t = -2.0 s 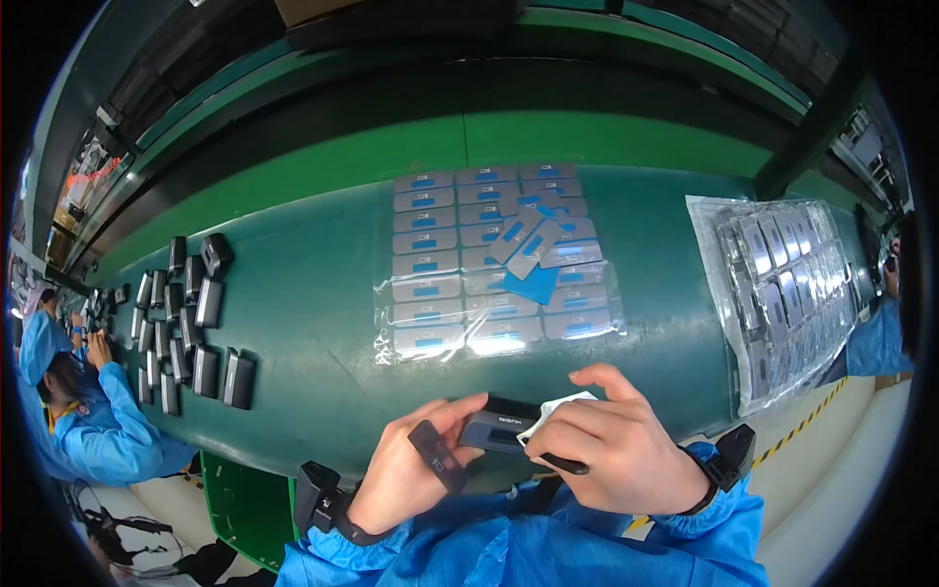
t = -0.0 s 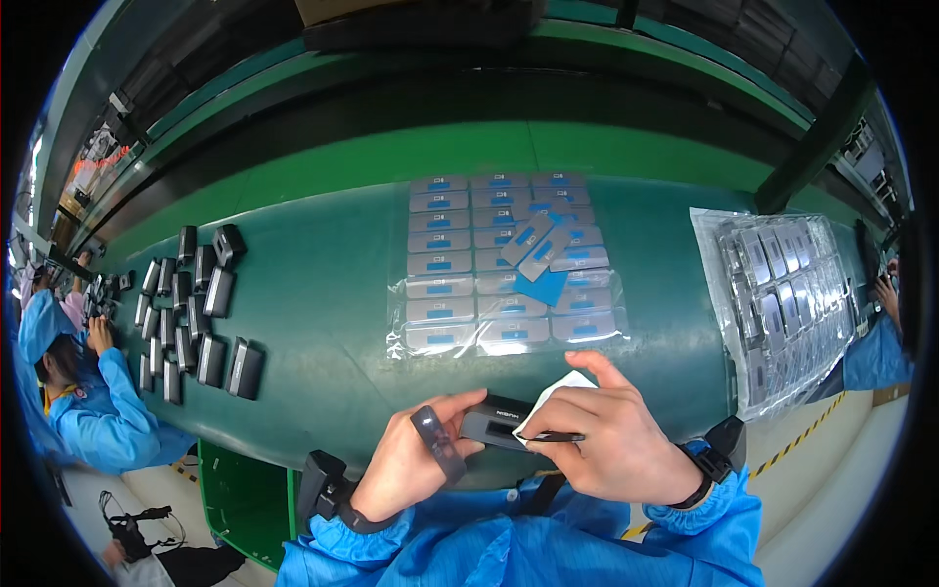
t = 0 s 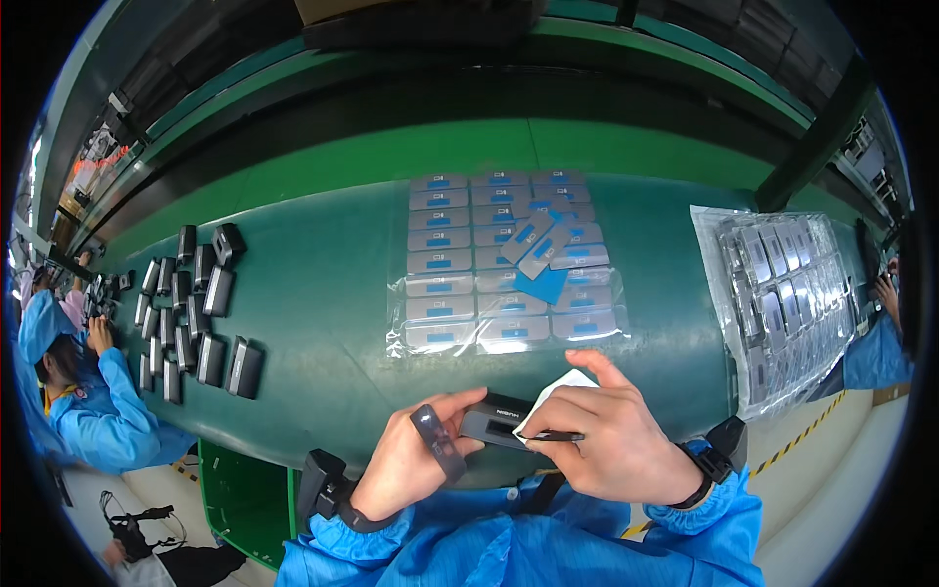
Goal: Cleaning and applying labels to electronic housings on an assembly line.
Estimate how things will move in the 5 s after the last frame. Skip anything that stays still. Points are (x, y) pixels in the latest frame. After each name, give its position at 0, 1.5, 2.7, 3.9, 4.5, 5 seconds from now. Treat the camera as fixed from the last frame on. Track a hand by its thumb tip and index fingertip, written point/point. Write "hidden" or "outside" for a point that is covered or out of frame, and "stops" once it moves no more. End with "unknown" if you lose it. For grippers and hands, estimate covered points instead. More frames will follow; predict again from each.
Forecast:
black and grey electronic housing: (497, 423) (459, 411) (423, 394) (427, 405) stops
grey faceplate label: (439, 442) (395, 444) (533, 367) (431, 410) stops
white cleaning cloth: (555, 395) (657, 320) stops
black tweezers: (552, 436) (652, 357) stops
left hand: (478, 451)/(481, 395) (441, 444)/(427, 389) (412, 430)/(387, 379) (419, 436)/(399, 385) stops
right hand: (545, 438)/(538, 437) (521, 454)/(526, 417) (540, 414)/(553, 371) (469, 427)/(456, 400) stops

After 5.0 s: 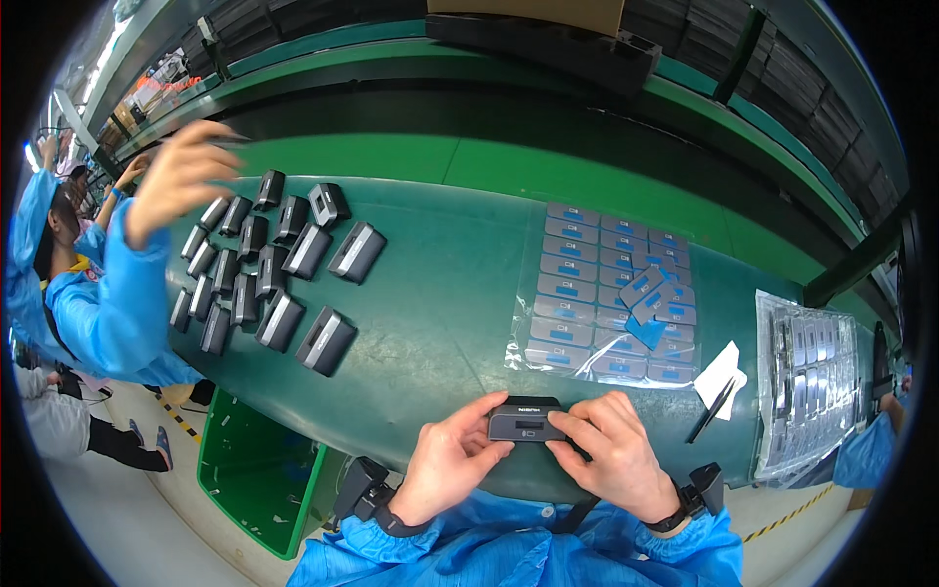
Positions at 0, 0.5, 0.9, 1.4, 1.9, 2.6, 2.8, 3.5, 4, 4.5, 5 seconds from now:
black and grey electronic housing: (525, 418) (524, 423) (529, 423) (542, 436) (540, 445) (545, 446) (545, 445) (553, 434) (657, 455) stops
grey faceplate label: (525, 426) (522, 430) (529, 429) (542, 442) (541, 451) (545, 452) (545, 451) (552, 441) (655, 462) (652, 455) (660, 452)
left hand: (503, 448)/(499, 393) (491, 429)/(505, 402) (496, 429)/(509, 406) (516, 455)/(527, 424) (512, 443)/(522, 431) (513, 442)/(523, 430) (511, 440)/(523, 428) (520, 462)/(524, 421) (630, 472)/(636, 434) (624, 463)/(631, 428) (636, 477)/(638, 419)
right hand: (558, 448)/(559, 419) (552, 452)/(551, 422) (557, 443)/(565, 417) (579, 427)/(561, 435) (575, 432)/(559, 454) (580, 446)/(554, 453) (581, 455)/(547, 447) (585, 440)/(569, 430) (685, 467)/(662, 456) (698, 456)/(663, 442) (661, 478)/(671, 452)

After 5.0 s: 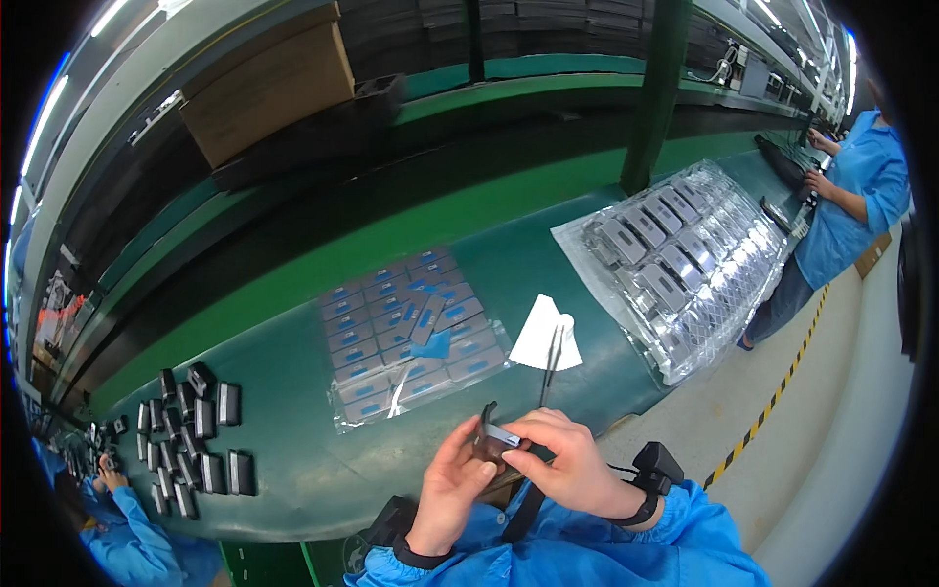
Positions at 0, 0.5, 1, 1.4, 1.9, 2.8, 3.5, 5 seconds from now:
black and grey electronic housing: (496, 437) (481, 455) (521, 464) (746, 234) (702, 235) (719, 243) (711, 234) hidden
grey faceplate label: (502, 436) (482, 452) (522, 459) (745, 234) hidden hidden hidden hidden
left hand: (495, 466)/(475, 417) (483, 465)/(478, 443) (514, 468)/(518, 455) (426, 440)/(430, 421) (312, 460)/(313, 445) (286, 466)/(283, 451) (286, 472)/(285, 458) (243, 522)/(217, 513)
right hand: (511, 458)/(502, 433) (496, 465)/(486, 446) (523, 473)/(524, 461) (745, 256)/(748, 258) (701, 251)/(718, 250) (731, 236)/(729, 235) (708, 242)/(717, 227) unknown

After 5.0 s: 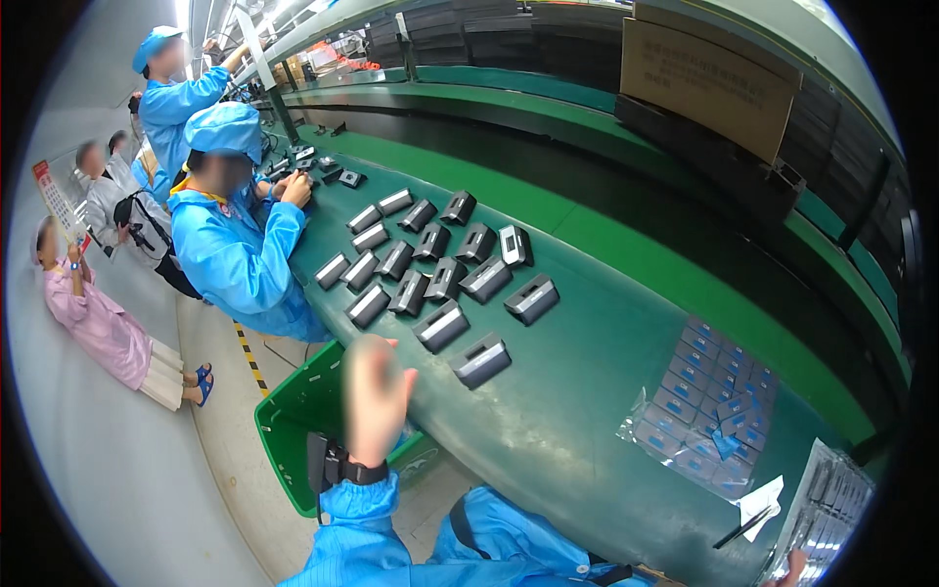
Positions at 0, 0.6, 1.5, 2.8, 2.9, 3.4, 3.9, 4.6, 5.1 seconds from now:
black and grey electronic housing: (481, 361) (481, 361) (546, 436) (568, 437) (569, 437) (572, 439) (638, 478) (646, 476) (669, 476)
grey faceplate label: hidden hidden hidden hidden hidden hidden hidden (751, 411) (703, 489)
blue label backing sheet: (738, 410) (738, 410) (738, 410) (738, 410) (738, 410) (738, 410) (738, 410) (748, 417) (700, 496)
left hand: (419, 379)/(405, 347) (490, 421)/(484, 353) (546, 454)/(559, 404) (559, 457)/(568, 409) (559, 458)/(568, 410) (556, 465)/(569, 417) (612, 498)/(630, 454) (608, 496)/(635, 449) (606, 507)/(635, 436)

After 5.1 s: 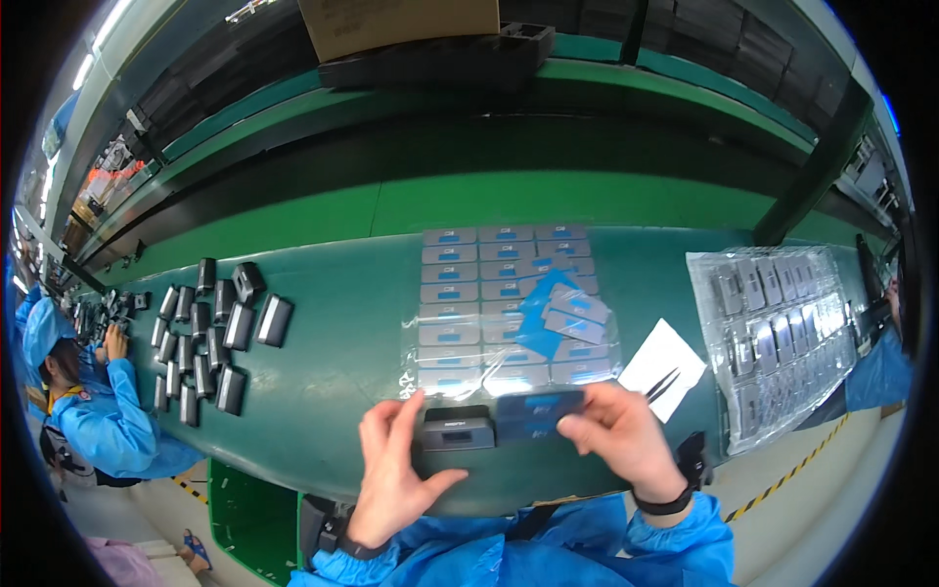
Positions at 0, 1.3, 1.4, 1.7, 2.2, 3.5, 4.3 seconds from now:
black and grey electronic housing: (456, 429) (456, 429) (456, 429) (456, 429) (459, 430) (459, 447) (478, 461)
grey faceplate label: (540, 406) hidden hidden (549, 441) (528, 433) (474, 453) (486, 471)
blue label backing sheet: (540, 415) (444, 417) (437, 403) (448, 345) stops
left hand: (456, 470)/(421, 397) (425, 387)/(433, 396) (419, 376)/(427, 383) (429, 359)/(412, 323) (453, 464)/(450, 411) (454, 474)/(459, 427) (454, 480)/(473, 452)
right hand: (566, 420)/(568, 413) (501, 524)/(496, 520) (498, 528)/(498, 521) (554, 457)/(571, 420) (545, 457)/(554, 421) (507, 470)/(499, 443) (514, 457)/(509, 467)

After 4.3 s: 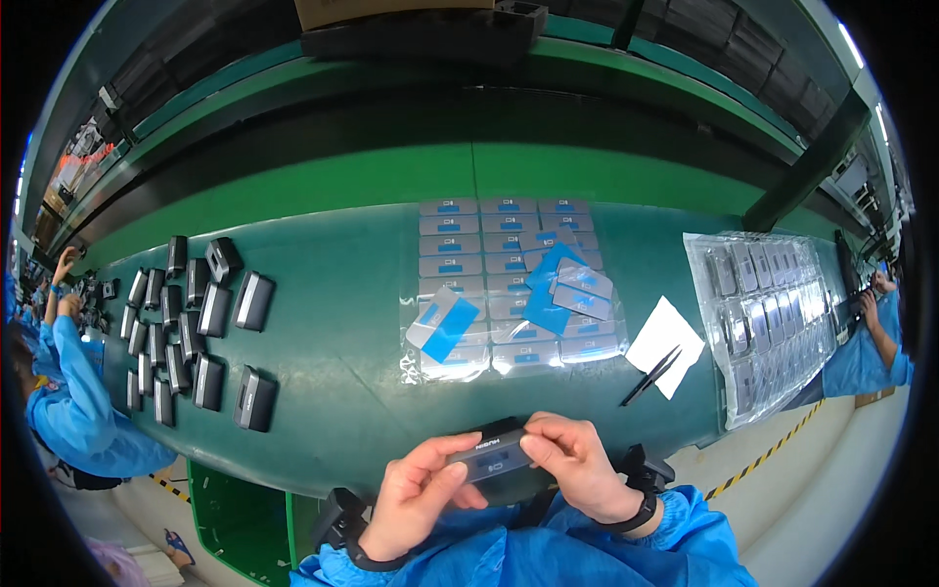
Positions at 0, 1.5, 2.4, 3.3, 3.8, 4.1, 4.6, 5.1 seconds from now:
black and grey electronic housing: (491, 451) (477, 439) (728, 379) hidden hidden hidden hidden hidden
grey faceplate label: (493, 459) (476, 445) (720, 382) hidden hidden hidden hidden hidden
black and grey electronic housing: (255, 399) (255, 399) (255, 399) (255, 399) (255, 399) (307, 407) (353, 425) (459, 426)
left hand: (462, 472)/(477, 441) (450, 463)/(454, 420) (557, 476)/(567, 407) (494, 443)/(498, 404) (276, 442)/(230, 387) (317, 463)/(271, 393) (347, 455)/(336, 408) (460, 451)/(446, 405)
right hand: (522, 442)/(515, 453) (514, 443)/(493, 442) (734, 406)/(738, 372) (820, 321)/(826, 313) unknown

